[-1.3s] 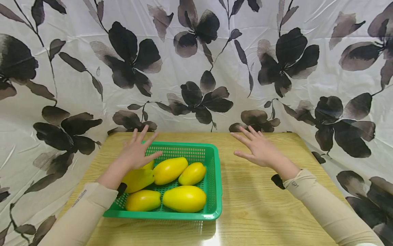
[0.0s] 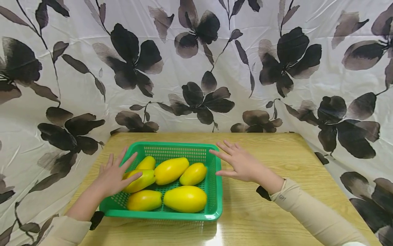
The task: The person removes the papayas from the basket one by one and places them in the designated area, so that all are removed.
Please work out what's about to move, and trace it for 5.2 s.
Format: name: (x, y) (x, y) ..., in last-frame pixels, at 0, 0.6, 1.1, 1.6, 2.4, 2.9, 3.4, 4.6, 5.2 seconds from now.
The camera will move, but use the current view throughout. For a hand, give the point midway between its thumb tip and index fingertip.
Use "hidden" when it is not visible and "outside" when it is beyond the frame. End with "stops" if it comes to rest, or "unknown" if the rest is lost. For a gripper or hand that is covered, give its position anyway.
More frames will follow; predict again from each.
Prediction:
yellow papaya: (186, 200) (186, 200) (186, 200) (186, 200) (186, 200) (186, 200) (185, 200) (186, 195) (187, 189)
right hand: (207, 161) (198, 172) (195, 176) (190, 181) (185, 188) (182, 191) (182, 197) (184, 193) (186, 187)

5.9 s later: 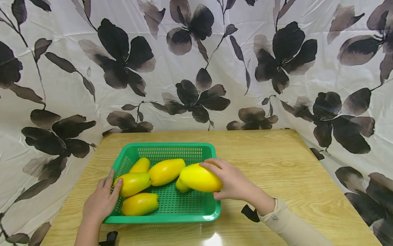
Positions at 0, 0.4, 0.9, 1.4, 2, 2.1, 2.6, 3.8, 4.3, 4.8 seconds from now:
yellow papaya: (201, 178) (213, 173) (228, 167) (235, 165) (236, 169) (235, 171) (235, 175) (235, 172) (236, 174) (236, 174)
right hand: (201, 178) (212, 173) (226, 168) (232, 166) (233, 169) (233, 171) (231, 174) (227, 168) (220, 158) (210, 153)

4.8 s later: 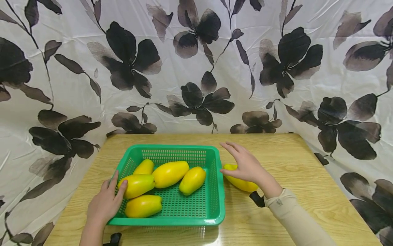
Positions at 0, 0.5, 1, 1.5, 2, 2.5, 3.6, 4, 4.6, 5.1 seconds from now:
small yellow papaya: (193, 181) (193, 181) (193, 181) (193, 181) (193, 181) (192, 180) (192, 178) (192, 175) (194, 169) (197, 166)
right hand: (215, 156) (202, 154) (184, 158) (171, 165) (167, 174) (171, 177) (173, 176) (174, 176) (180, 172) (185, 169)

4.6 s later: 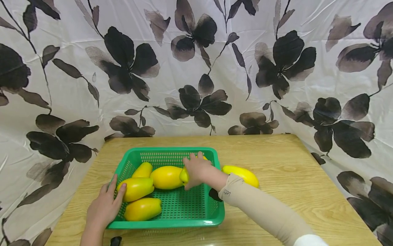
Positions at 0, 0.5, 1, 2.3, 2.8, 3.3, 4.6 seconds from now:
small yellow papaya: (193, 171) (196, 167) (209, 164) (262, 167) (272, 172) (274, 176) (269, 183)
right hand: (179, 174) (184, 171) (197, 166) (248, 167) (259, 171) (261, 176) (258, 182)

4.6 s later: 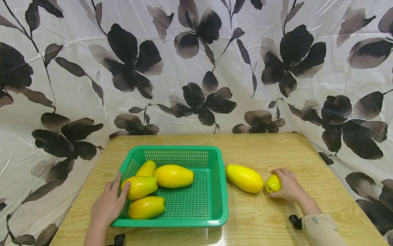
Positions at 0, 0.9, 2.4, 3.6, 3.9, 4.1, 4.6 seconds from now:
small yellow papaya: (274, 183) (273, 182) (265, 182) stops
right hand: (263, 182) (261, 179) (225, 155) (168, 157) (159, 165) (158, 169) (161, 176)

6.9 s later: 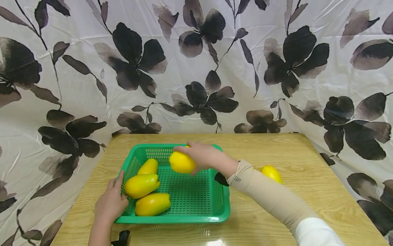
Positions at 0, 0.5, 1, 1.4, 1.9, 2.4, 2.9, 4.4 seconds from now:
yellow papaya: (186, 161) (200, 160) (220, 163) (235, 165) (245, 169) (252, 175) (252, 184) (246, 204)
right hand: (177, 162) (191, 162) (212, 164) (226, 165) (236, 167) (241, 174) (242, 183) (236, 201)

